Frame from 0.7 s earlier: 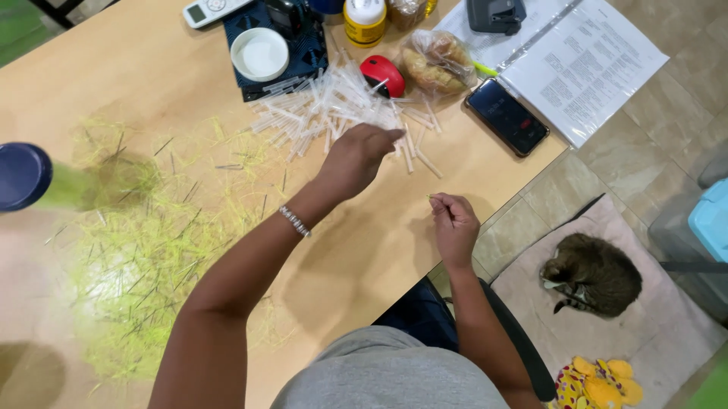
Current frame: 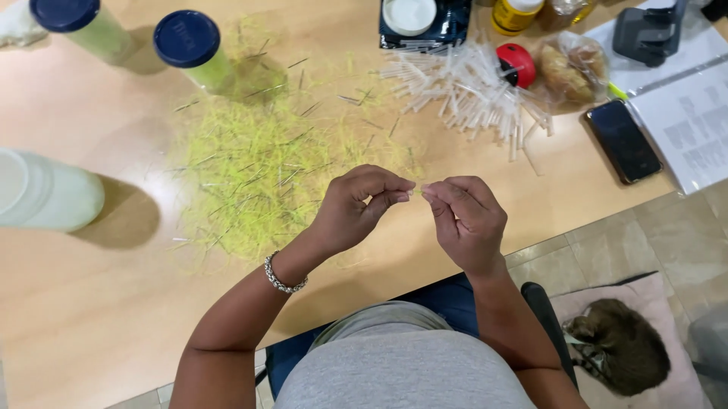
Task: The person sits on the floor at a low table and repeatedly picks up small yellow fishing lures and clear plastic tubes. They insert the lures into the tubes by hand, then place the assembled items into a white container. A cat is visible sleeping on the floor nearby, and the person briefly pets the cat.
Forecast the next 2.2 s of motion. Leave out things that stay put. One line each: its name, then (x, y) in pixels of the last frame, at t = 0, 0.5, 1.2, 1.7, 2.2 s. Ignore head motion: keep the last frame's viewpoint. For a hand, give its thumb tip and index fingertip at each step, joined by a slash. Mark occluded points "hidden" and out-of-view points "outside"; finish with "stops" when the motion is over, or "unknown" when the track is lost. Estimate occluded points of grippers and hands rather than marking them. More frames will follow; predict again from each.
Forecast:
yellow fishing lure: (421, 189) (390, 196) (382, 207) (380, 206) (387, 209)
clear plastic tube: (406, 193) (381, 197) (377, 210) (373, 207) (364, 209)
left hand: (408, 195)/(411, 189) (383, 198)/(384, 193) (376, 212)/(383, 206) (377, 210)/(376, 200) (371, 211)/(369, 202)
right hand: (430, 189)/(426, 189) (402, 194)/(398, 196) (395, 196)/(393, 206) (390, 201)/(385, 205) (400, 210)/(398, 204)

